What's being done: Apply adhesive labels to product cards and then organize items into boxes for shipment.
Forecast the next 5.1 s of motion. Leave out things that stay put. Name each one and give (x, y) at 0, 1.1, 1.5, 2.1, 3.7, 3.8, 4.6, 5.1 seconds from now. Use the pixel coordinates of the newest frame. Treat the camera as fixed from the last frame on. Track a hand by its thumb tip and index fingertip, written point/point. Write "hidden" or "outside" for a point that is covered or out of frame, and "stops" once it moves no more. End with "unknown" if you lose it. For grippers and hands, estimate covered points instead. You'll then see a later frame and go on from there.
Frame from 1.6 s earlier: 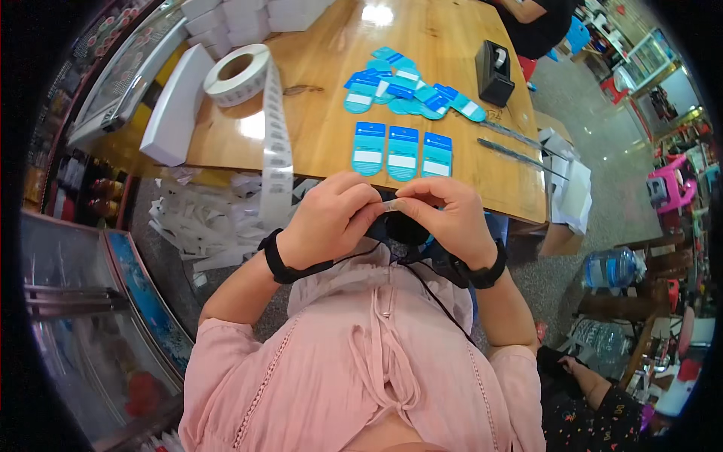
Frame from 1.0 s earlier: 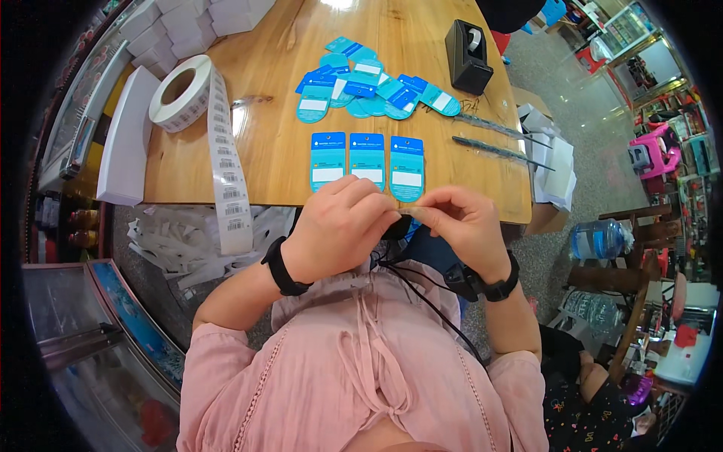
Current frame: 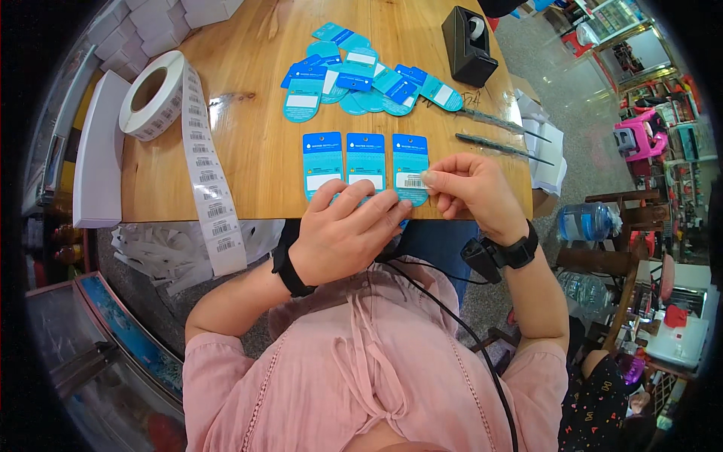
barcode label roll with trailing strip: (200, 153) (200, 153) (200, 153) (200, 153) (200, 153) (200, 153) (214, 168) (208, 174)
blue and teal product card: (411, 167) (409, 168) (408, 169) (559, 209) hidden hidden hidden hidden
blue and teal product card: (366, 163) (366, 163) (366, 163) (366, 163) (426, 164) (425, 164) (429, 168) (429, 168)
blue and teal product card: (323, 164) (323, 164) (323, 164) (324, 155) (387, 161) stops
blue and teal product card: (303, 95) (303, 95) (303, 95) (303, 95) (340, 163) stops
left hand: (387, 229)/(406, 204) (389, 224)/(405, 206) (382, 223)/(403, 204) (350, 221)/(357, 187) (365, 237)/(348, 191) (364, 237)/(347, 191) (240, 251)/(236, 240) (214, 261)/(205, 261)
right hand: (426, 174)/(426, 178) (419, 177)/(422, 177) (424, 211)/(429, 171) (568, 228)/(571, 219) (413, 211)/(417, 179) (414, 211)/(417, 179) (253, 254)/(245, 245) (263, 247)/(251, 246)

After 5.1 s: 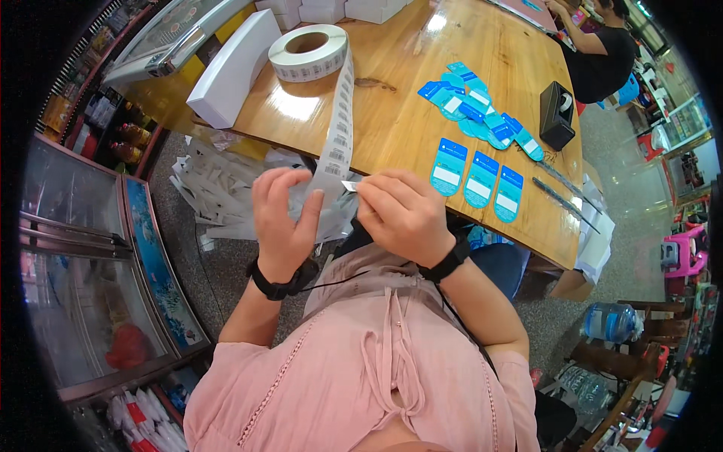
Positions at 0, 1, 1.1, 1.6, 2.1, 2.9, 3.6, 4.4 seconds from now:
barcode label roll with trailing strip: (340, 127) (343, 107) stops
blue and teal product card: (508, 194) (508, 194) (508, 194) (506, 196) (506, 196) (505, 198) (513, 217) hidden
white barcode sticker: (351, 185) (511, 212) (520, 210) (503, 208) (502, 208) (500, 208) (508, 225) hidden
left hand: (318, 190)/(310, 186) (469, 228)/(484, 204) (476, 236)/(495, 211) (474, 242)/(494, 214) (474, 242)/(494, 214) (473, 243)/(494, 215) (473, 235)/(493, 215) (422, 218)/(434, 185)
right hand: (366, 197)/(362, 189) (525, 221)/(522, 218) (533, 217)/(529, 216) (518, 207)/(515, 211) (517, 207)/(513, 213) (514, 207)/(511, 212) (505, 251)/(513, 224) (566, 270)/(579, 258)

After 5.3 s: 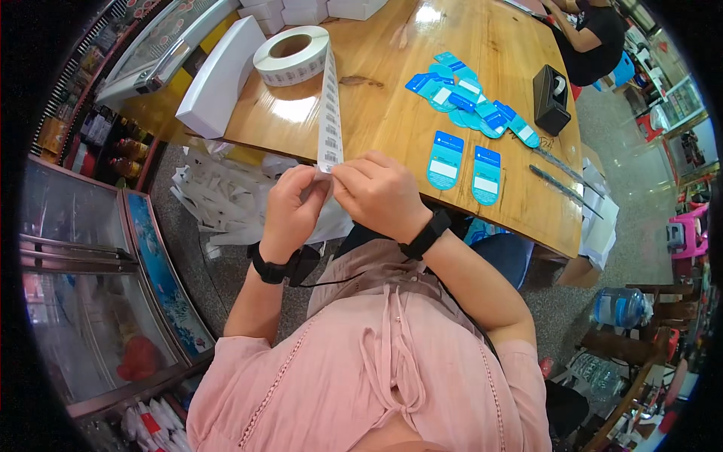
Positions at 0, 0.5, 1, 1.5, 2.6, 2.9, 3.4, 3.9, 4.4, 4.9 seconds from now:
blue and teal product card: (486, 175) (486, 175) (486, 175) (486, 176) (485, 178) (484, 177) (523, 215) hidden hidden hidden
blue and teal product card: (445, 160) (445, 160) (445, 160) (445, 160) (445, 160) (445, 160) (445, 160) (478, 172) stops
white barcode sticker: (327, 168) (379, 187) (484, 210) (485, 188) (483, 188) (481, 186) (527, 225) hidden hidden hidden
left hand: (323, 185)/(324, 176) (370, 199)/(365, 197) (453, 216)/(465, 197) (461, 222)/(478, 202) (462, 218)/(478, 201) (462, 216)/(479, 200) (450, 219)/(469, 196) (456, 227)/(478, 198) (296, 168)/(287, 148) (323, 177)/(326, 169)
right hand: (341, 184)/(340, 174) (399, 205)/(401, 186) (497, 222)/(496, 215) (503, 187)/(501, 194) (497, 185)/(497, 195) (493, 187)/(501, 187) (543, 244)/(546, 230) (565, 257)/(575, 244) (595, 282)/(595, 274) (349, 177)/(348, 168)

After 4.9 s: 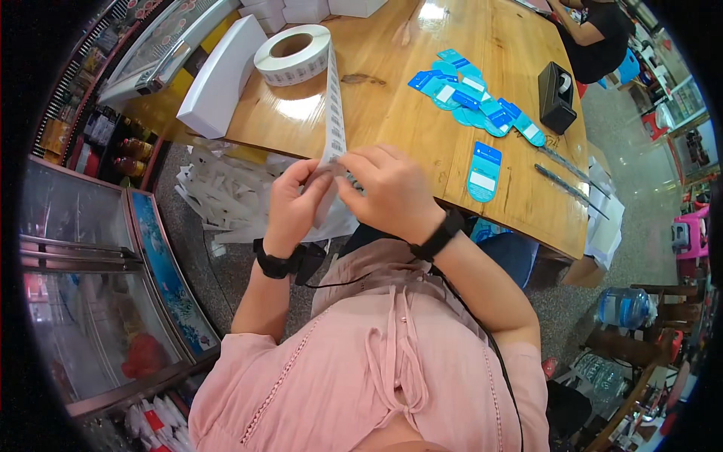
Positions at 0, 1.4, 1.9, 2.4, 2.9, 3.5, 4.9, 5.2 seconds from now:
barcode label roll with trailing strip: (334, 115) (352, 95) stops
white barcode sticker: (333, 165) (474, 216) (496, 189) (484, 186) (482, 187) (483, 184) hidden hidden
left hand: (326, 176)/(328, 168) (458, 215)/(460, 208) (453, 220)/(473, 198) (457, 217)/(474, 197) (457, 216)/(473, 198) (454, 215)/(475, 196) (467, 160)/(461, 125) (513, 197)/(518, 152)
right hand: (351, 176)/(350, 168) (485, 222)/(488, 213) (511, 186)/(508, 191) (496, 184)/(495, 192) (494, 185)/(494, 192) (491, 190)/(501, 180) (595, 265)/(605, 257) (572, 237)/(586, 220)

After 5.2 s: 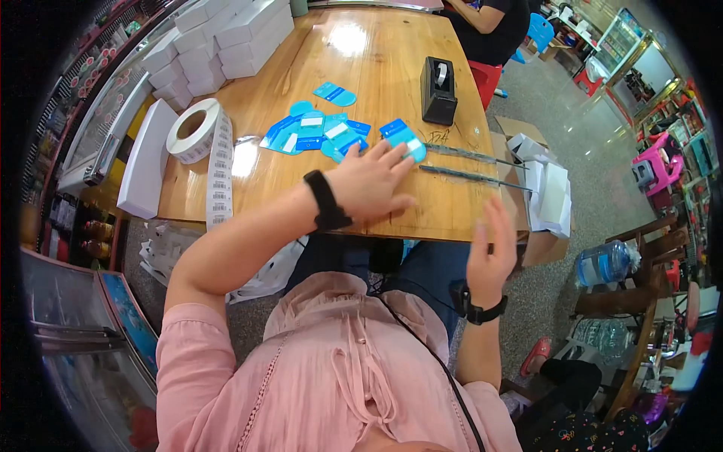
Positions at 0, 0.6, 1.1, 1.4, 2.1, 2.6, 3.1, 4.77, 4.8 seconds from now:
barcode label roll with trailing strip: (219, 164) (219, 164) (219, 164) (219, 164) (219, 164) (219, 164) (224, 182) (216, 178) (216, 178)
blue and teal product card: (403, 140) (370, 178) (368, 192) (368, 194) (374, 197) (374, 198) (364, 200) (378, 196) (378, 196)
blue and teal product card: hidden (324, 179) (315, 207) (311, 197) (341, 194) stops
left hand: (407, 206)/(405, 159) (337, 253)/(332, 200) (312, 235)/(320, 207) (293, 222)/(310, 200) (330, 210)/(341, 191) (286, 216)/(289, 188) (231, 233)/(232, 225) (362, 249)/(372, 222) (362, 248)/(372, 222)
right hand: (483, 224)/(493, 202) (368, 225)/(381, 192) (374, 231)/(371, 208) (380, 224)/(375, 207) (383, 220)/(378, 203) (387, 216)/(386, 195) (242, 233)/(239, 225) (404, 203)/(407, 205) (402, 203)/(406, 206)

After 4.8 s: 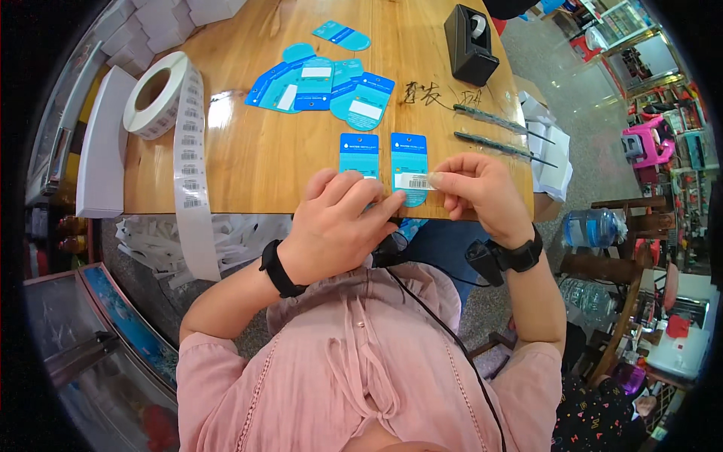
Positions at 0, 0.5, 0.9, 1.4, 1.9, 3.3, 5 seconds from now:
blue and teal product card: (359, 160) (359, 160) (359, 160) (359, 160) (359, 160) (414, 158) (439, 155)
blue and teal product card: (369, 102) (369, 102) (369, 102) (369, 102) (369, 102) (358, 166) (381, 165)
left hand: (384, 228)/(400, 199) (383, 227)/(399, 199) (384, 226)/(399, 198) (384, 224)/(399, 197) (386, 227)/(402, 194) (370, 220)/(371, 192) (363, 210)/(367, 184)
right hand: (433, 175)/(434, 177) (427, 175)/(427, 180) (426, 175)/(426, 179) (421, 176)/(425, 178) (422, 223)/(417, 191) (405, 205)/(419, 170) (425, 191)/(423, 171)

